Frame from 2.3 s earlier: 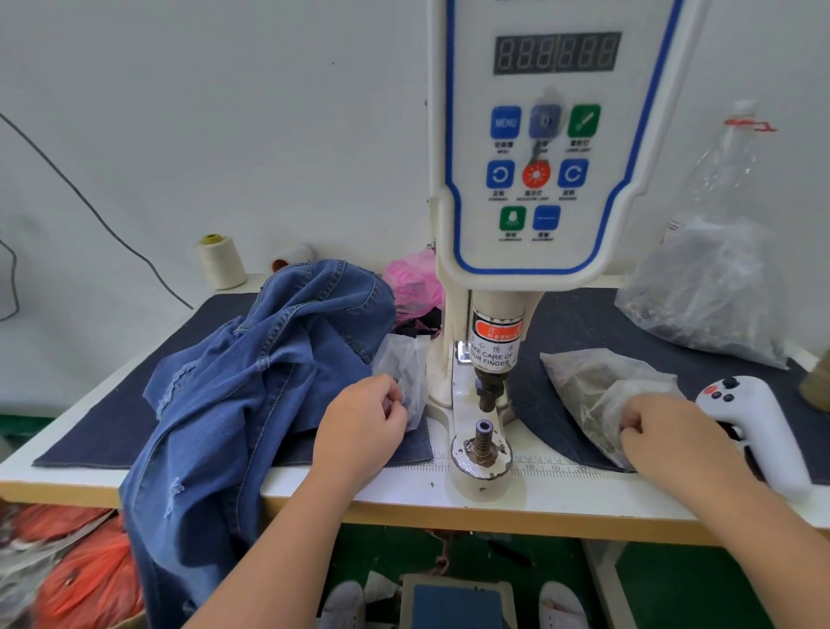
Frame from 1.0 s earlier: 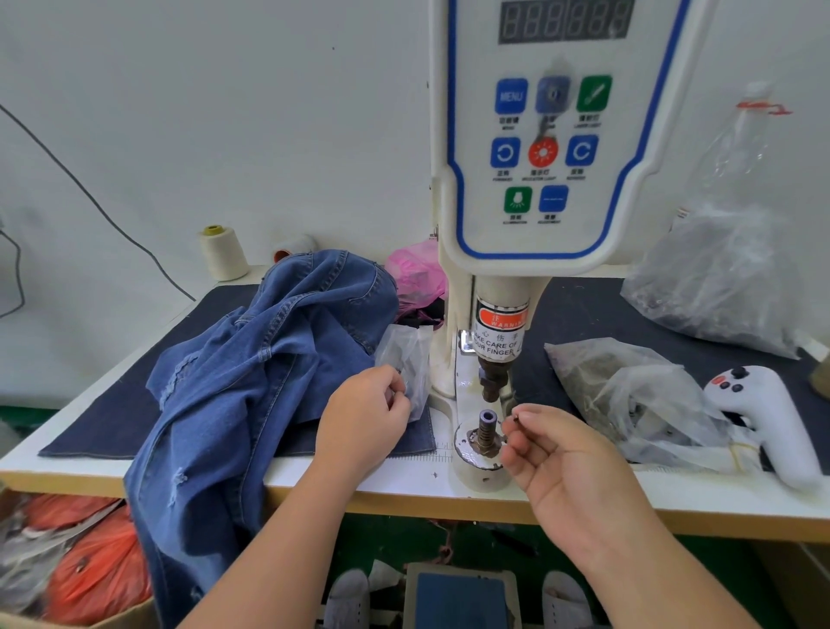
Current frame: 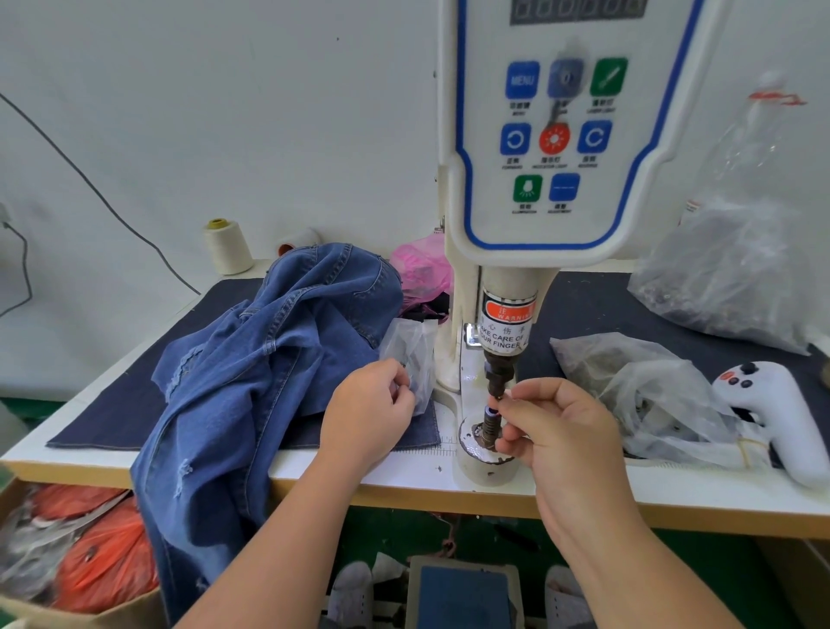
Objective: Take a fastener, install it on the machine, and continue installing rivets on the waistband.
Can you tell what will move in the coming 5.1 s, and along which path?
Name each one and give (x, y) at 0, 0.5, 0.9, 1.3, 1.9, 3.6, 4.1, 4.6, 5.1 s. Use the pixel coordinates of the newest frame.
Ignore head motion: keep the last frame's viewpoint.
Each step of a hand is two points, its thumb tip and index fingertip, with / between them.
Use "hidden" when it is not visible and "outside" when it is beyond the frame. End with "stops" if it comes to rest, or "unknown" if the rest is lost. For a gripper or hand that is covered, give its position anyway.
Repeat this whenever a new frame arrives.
blue denim jeans: (257, 385) (257, 385) (257, 385) (257, 385) (257, 385) (246, 417) (469, 550) (613, 575) (476, 521)
left hand: (399, 386)/(403, 390) (399, 386)/(403, 391) (399, 385)/(403, 390) (400, 385)/(404, 390) (396, 371)/(404, 372) unknown
right hand: (494, 404)/(501, 394) (504, 406)/(506, 390) (519, 419)/(511, 386) (530, 421)/(514, 392) (532, 423)/(537, 411) (349, 590)/(395, 367) (531, 540)/(517, 447) (676, 565)/(676, 487) (540, 550)/(542, 476)

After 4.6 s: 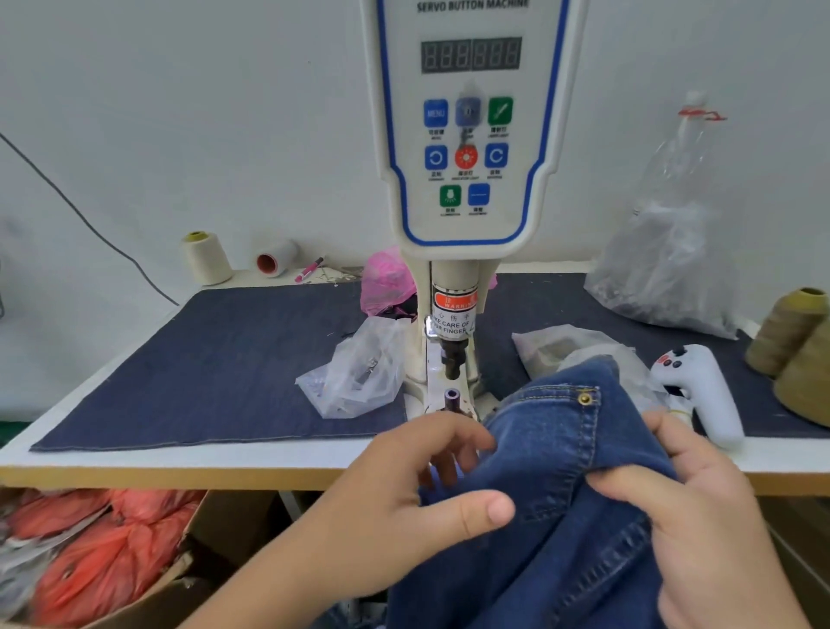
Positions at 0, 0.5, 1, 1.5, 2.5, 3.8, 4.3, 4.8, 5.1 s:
blue denim jeans: (545, 519) (431, 485) (434, 491) (449, 561) (470, 539) (436, 477) (442, 484) stops
left hand: (518, 511)/(498, 448) (366, 407)/(399, 408) (341, 425)/(391, 414) (475, 526)/(471, 467) (456, 519)/(469, 510) (407, 394)/(415, 377) (417, 396)/(418, 376) stops
right hand: (583, 497)/(586, 436) (482, 500)/(481, 436) (545, 482)/(539, 490) (452, 524)/(454, 520) (516, 480)/(521, 473) (460, 372)/(457, 356) (468, 380)/(466, 365) stops

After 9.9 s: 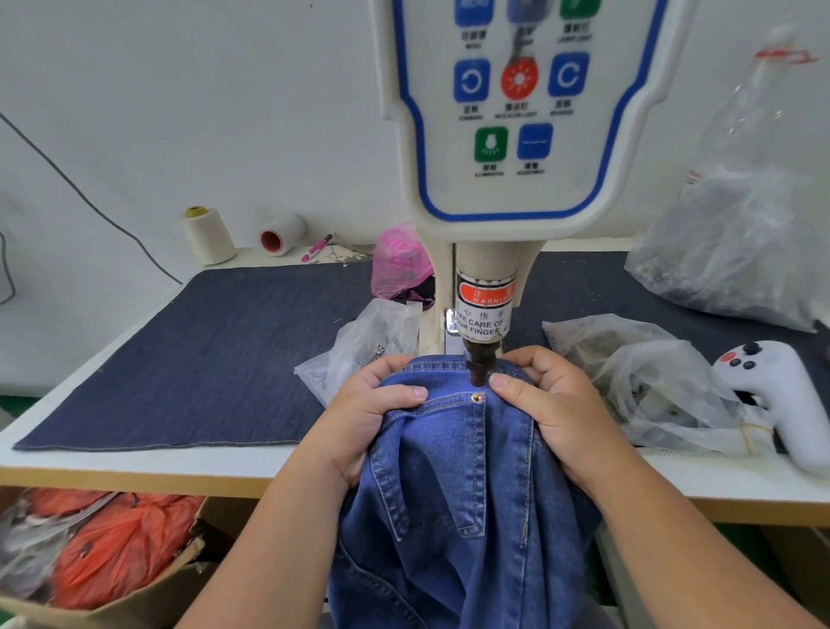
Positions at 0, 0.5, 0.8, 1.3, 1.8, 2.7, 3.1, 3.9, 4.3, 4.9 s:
blue denim jeans: (460, 499) (461, 495) (459, 497) (453, 520) (436, 604) (491, 568) (363, 527) (422, 560) (271, 484) (269, 371)
brass rivet cap: (477, 398) (477, 397) (475, 400) (487, 443) (503, 447) (555, 460) (381, 366) hidden hidden hidden
left hand: (426, 401)/(432, 370) (427, 400)/(431, 368) (427, 401)/(429, 368) (421, 446)/(429, 395) (464, 597)/(478, 443) (353, 548)/(358, 505) (251, 466)/(190, 474) (402, 533)/(379, 410) (232, 384)/(258, 367) (323, 585)/(265, 423)
right hand: (492, 379)/(488, 363) (493, 380)/(488, 362) (493, 379)/(489, 365) (484, 419)/(496, 387) outside/(432, 514) (607, 546)/(570, 391) (485, 598)/(480, 473) (477, 444)/(500, 376) outside/(389, 463) (233, 421)/(244, 354)

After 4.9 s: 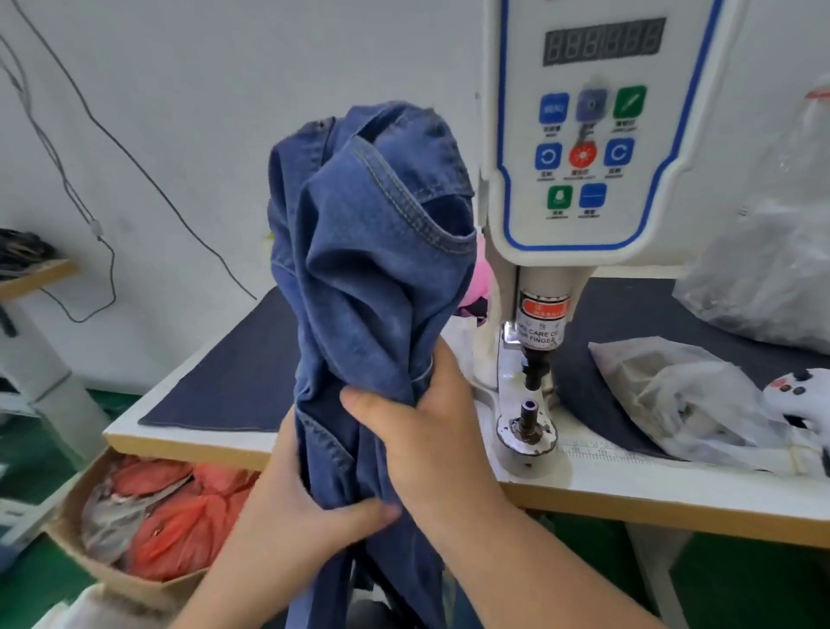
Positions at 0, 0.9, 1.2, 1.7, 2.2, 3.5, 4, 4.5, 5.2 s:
blue denim jeans: (370, 363) (335, 413) (336, 398) (330, 387) stops
small metal rivet post: hidden hidden hidden hidden (430, 368) (530, 397) stops
left hand: (408, 536)/(367, 402) (339, 352)/(325, 319) (375, 348)/(351, 301) (435, 370)/(437, 362) (429, 365)/(429, 358) (532, 393)/(538, 407) (524, 405)/(527, 400) (557, 422)/(553, 447) (550, 421)/(559, 434)
right hand: (347, 398)/(361, 346) (480, 553)/(457, 510) (717, 409)/(683, 421) (684, 411)/(680, 435) (707, 394)/(708, 422) (708, 397)/(700, 407) (708, 398)/(699, 409) (604, 440)/(588, 443) (561, 431)/(536, 411)

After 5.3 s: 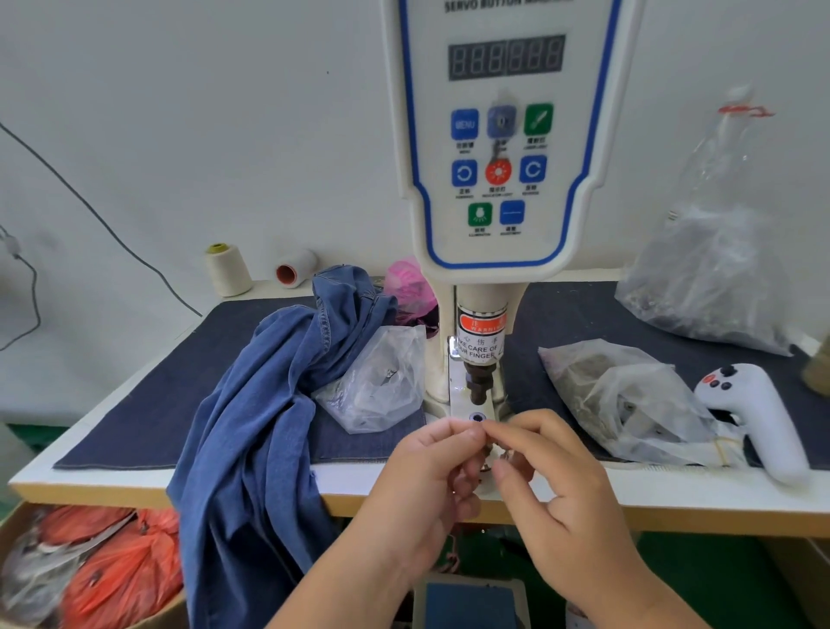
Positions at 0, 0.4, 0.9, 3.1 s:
blue denim jeans: (266, 419) (266, 419) (266, 419) (285, 405)
brass rivet cap: (481, 428) (477, 408) (478, 404) hidden
left hand: (489, 436)/(499, 443) (469, 417)/(481, 421) (467, 428)/(489, 411) (275, 458)/(228, 367)
right hand: (494, 457)/(473, 420) (562, 459)/(554, 434) (551, 495)/(548, 464) (381, 526)/(362, 447)

